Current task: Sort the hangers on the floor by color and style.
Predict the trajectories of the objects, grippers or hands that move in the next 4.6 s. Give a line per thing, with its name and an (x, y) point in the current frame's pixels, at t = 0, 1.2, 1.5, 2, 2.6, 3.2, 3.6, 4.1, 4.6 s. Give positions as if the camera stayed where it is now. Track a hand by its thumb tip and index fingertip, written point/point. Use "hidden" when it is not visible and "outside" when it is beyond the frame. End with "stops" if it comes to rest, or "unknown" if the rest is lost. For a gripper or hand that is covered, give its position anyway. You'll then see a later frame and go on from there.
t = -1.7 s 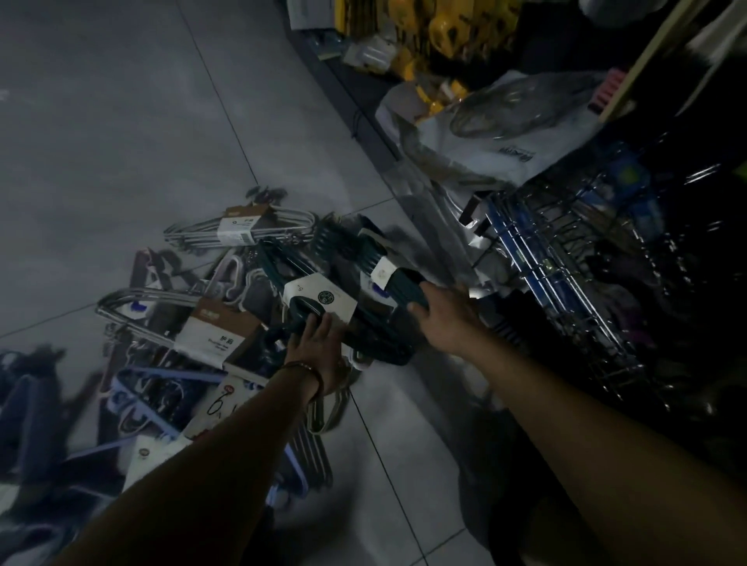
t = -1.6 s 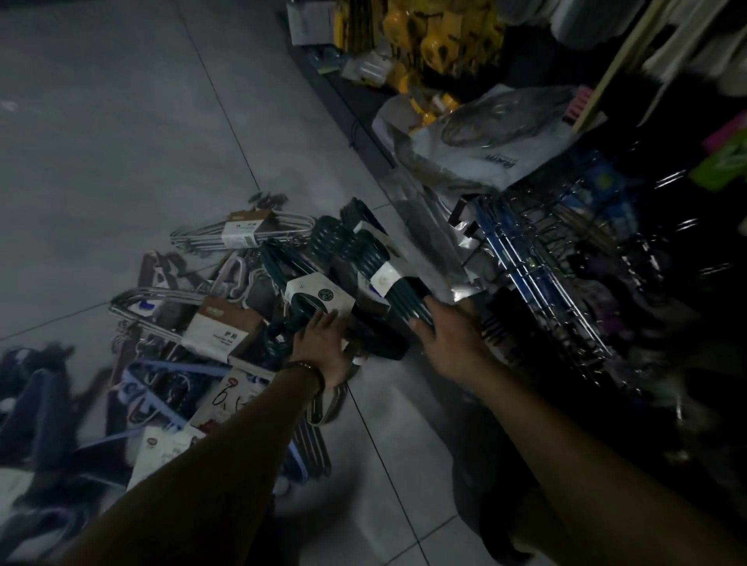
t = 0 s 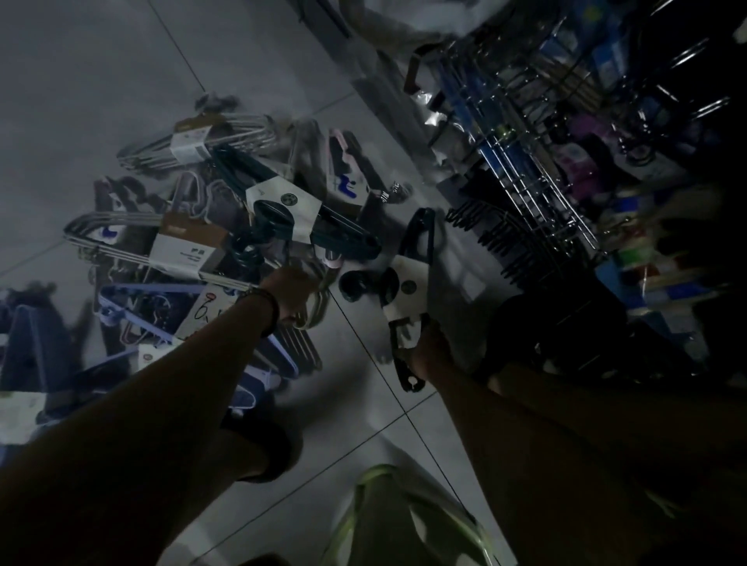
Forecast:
dark green hanger bundle: (409, 288) (397, 274) (397, 274) (402, 283) (407, 292) (400, 293) (415, 306) (394, 295) (387, 318)
dark green hanger bundle: (286, 210) (294, 209) (369, 257) (406, 286) (330, 288) (293, 263) (313, 283) (319, 287) (365, 285)
left hand: (313, 279)/(312, 290) (293, 241)/(290, 243) (362, 281)/(356, 279) (388, 314)/(385, 316) (342, 322)/(319, 293) (309, 298)/(279, 270) (328, 319)/(299, 291) (333, 321)/(304, 290) (365, 329)/(344, 290)
right hand: (402, 351)/(425, 327) (338, 285)/(339, 261) (359, 344)/(369, 337) (390, 376)/(405, 354) (383, 367)/(413, 343) (389, 369)/(390, 363) (419, 371)/(408, 362) (382, 371)/(391, 358) (406, 325)/(397, 336)

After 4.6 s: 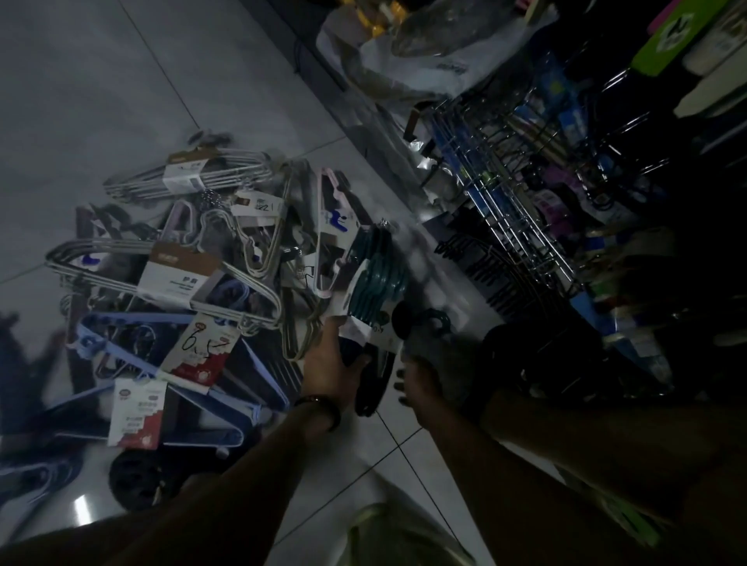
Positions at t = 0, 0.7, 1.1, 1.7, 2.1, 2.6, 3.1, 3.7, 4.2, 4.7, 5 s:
dark green hanger bundle: (365, 313) (380, 320) (378, 316) (352, 379) (352, 379) (352, 379) hidden hidden hidden hidden hidden
left hand: (365, 356)/(345, 318) (401, 392)/(395, 341) (394, 367)/(385, 362) (54, 543)/(54, 509) outside outside outside outside outside outside outside
right hand: (402, 353)/(393, 364) (423, 321)/(418, 331) (409, 345)/(417, 358) (186, 437)/(213, 416) (14, 479)/(61, 440) outside/(9, 440) (9, 540)/(57, 500) outside/(6, 498) (19, 477)/(18, 473) outside outside

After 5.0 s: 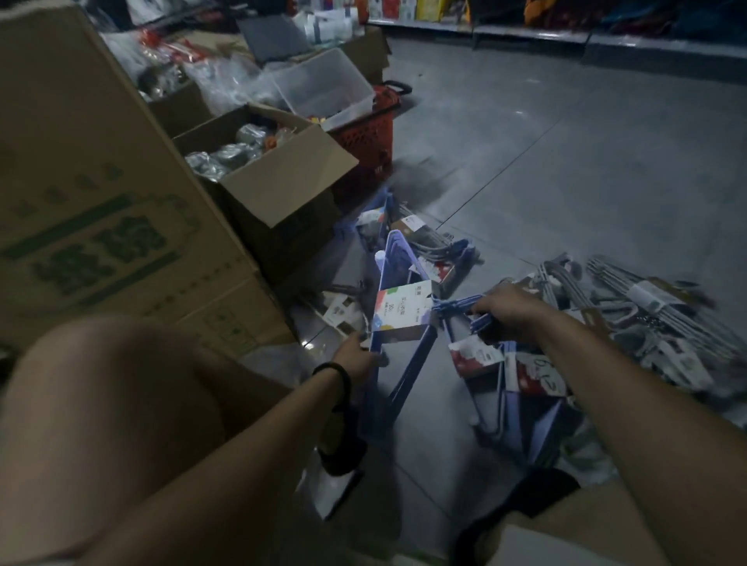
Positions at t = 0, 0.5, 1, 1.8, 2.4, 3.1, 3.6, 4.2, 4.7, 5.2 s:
blue hanger bundle with multicolored label: (403, 309) (388, 347) (406, 371) (387, 368) stops
blue hanger bundle with multicolored label: (371, 219) (371, 219) (371, 219) (371, 219) (371, 219) (369, 215) (369, 226) (357, 229) (373, 238) (366, 221)
left hand: (379, 362)/(372, 338) (368, 414)/(368, 377) (378, 412)/(387, 383) (375, 388)/(376, 374) (344, 324)/(335, 307) (351, 294)/(352, 290) (369, 286)/(369, 288) (372, 288)/(376, 292) (375, 287)/(377, 291) (383, 295)/(388, 296)
right hand: (478, 315)/(476, 318) (457, 344)/(455, 342) (459, 383)/(463, 383) (423, 378)/(440, 367) (390, 306)/(393, 310) (372, 262)/(376, 251) (380, 263)/(380, 258) (388, 236)/(392, 230) (396, 249)/(398, 247) (393, 217)/(391, 211)

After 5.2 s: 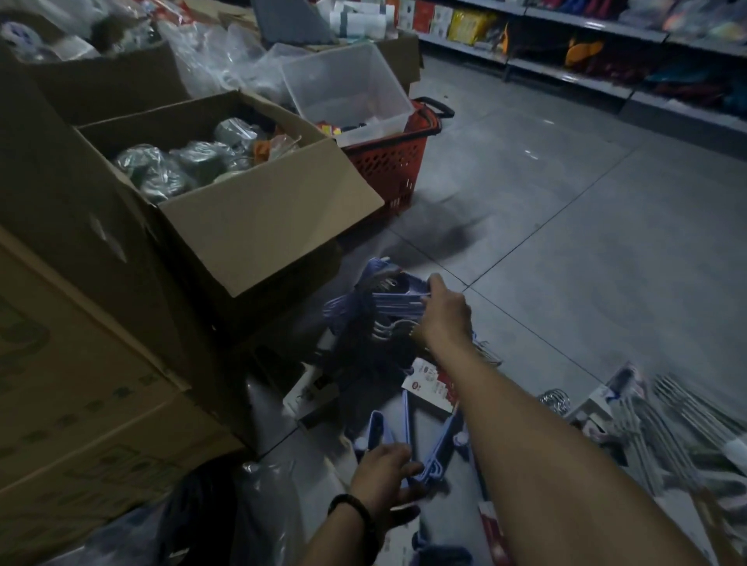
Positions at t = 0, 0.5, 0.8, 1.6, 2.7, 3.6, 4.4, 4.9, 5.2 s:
blue hanger bundle with multicolored label: (383, 294) (423, 327) (427, 337) (486, 344) (389, 565) (436, 415) stops
small metal hanger bundle with brown label: (470, 379) (470, 379) (470, 379) (470, 379) (470, 379) (470, 379) (452, 352) (540, 317) (553, 329)
left hand: (405, 449)/(413, 453) (406, 426)/(414, 438) (452, 368)/(451, 385) (470, 445)/(462, 406) outside (414, 509)/(409, 469) (440, 512)/(425, 460) (539, 344)/(535, 359) (507, 368)/(503, 354)
right hand: (428, 303)/(428, 295) (468, 395)/(473, 402) (458, 413)/(465, 420) (536, 337)/(558, 326) (476, 557)/(465, 551) (487, 468)/(492, 473) (486, 413)/(495, 409) (554, 359)/(548, 382) (531, 378)/(532, 392)

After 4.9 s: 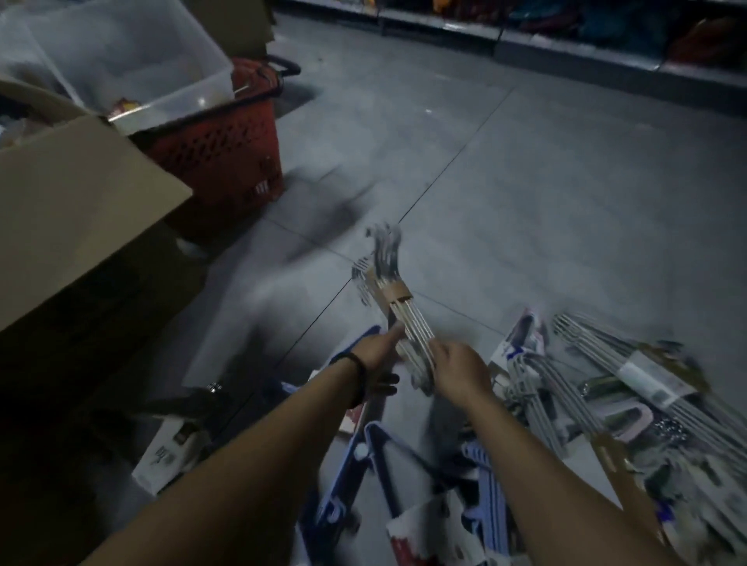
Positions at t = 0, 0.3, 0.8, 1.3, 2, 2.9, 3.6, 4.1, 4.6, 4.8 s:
small metal hanger bundle with brown label: (394, 298) (428, 302) (418, 304) stops
blue hanger bundle with red-white label: (348, 408) (348, 408) (322, 395) (307, 317) stops
blue hanger bundle with red-white label: (432, 533) (432, 533) (432, 533) (432, 533) (432, 533) (422, 485) (368, 374) (325, 324) (294, 281) (304, 285)
left hand: (407, 327)/(408, 344) (395, 356)/(391, 339) (354, 388)/(356, 379) (296, 283)/(304, 293) (309, 366)/(304, 365) (390, 408)/(365, 386) (344, 338)/(351, 353) (300, 302)/(316, 328) (257, 255)/(270, 272) (283, 315)/(274, 265)
right hand: (433, 336)/(432, 364) (424, 359)/(428, 373) (409, 365)/(407, 368) (312, 385)/(316, 376) (325, 375)/(311, 367) (398, 387)/(404, 397) (406, 347)/(408, 353) (398, 296)/(396, 299) (375, 299)/(381, 241) (371, 281)/(372, 288)

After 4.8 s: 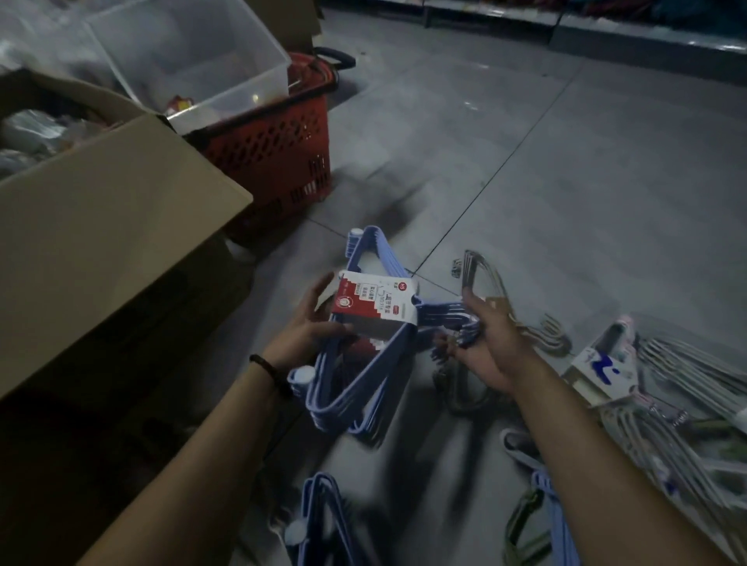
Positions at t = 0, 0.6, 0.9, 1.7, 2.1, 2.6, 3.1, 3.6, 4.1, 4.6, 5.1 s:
blue hanger bundle with red-white label: (373, 303) (378, 332) (376, 333) (375, 314) stops
blue hanger bundle marked 6.5: (557, 519) hidden hidden outside outside (546, 563) (579, 548) (603, 542) (652, 548) outside (588, 499)
large metal hanger bundle with brown label: (677, 473) (677, 473) (677, 473) (677, 473) outside outside outside outside outside outside outside
left hand: (350, 336)/(340, 279) (366, 354)/(347, 339) (389, 427)/(373, 397) (559, 482)/(516, 466) outside/(563, 524) (483, 440)/(482, 431) (503, 433)/(505, 426) (516, 433)/(520, 419) (589, 416)/(589, 408) (621, 436)/(620, 427) (510, 385)/(513, 377)
right hand: (449, 301)/(446, 308) (447, 352)/(437, 336) (437, 372)/(429, 351) (572, 391)/(569, 395) (614, 500)/(626, 513) (575, 445)/(556, 395) (599, 415)/(585, 378) (667, 433)/(624, 378) (652, 395)/(638, 355) outside (731, 358)/(720, 315)

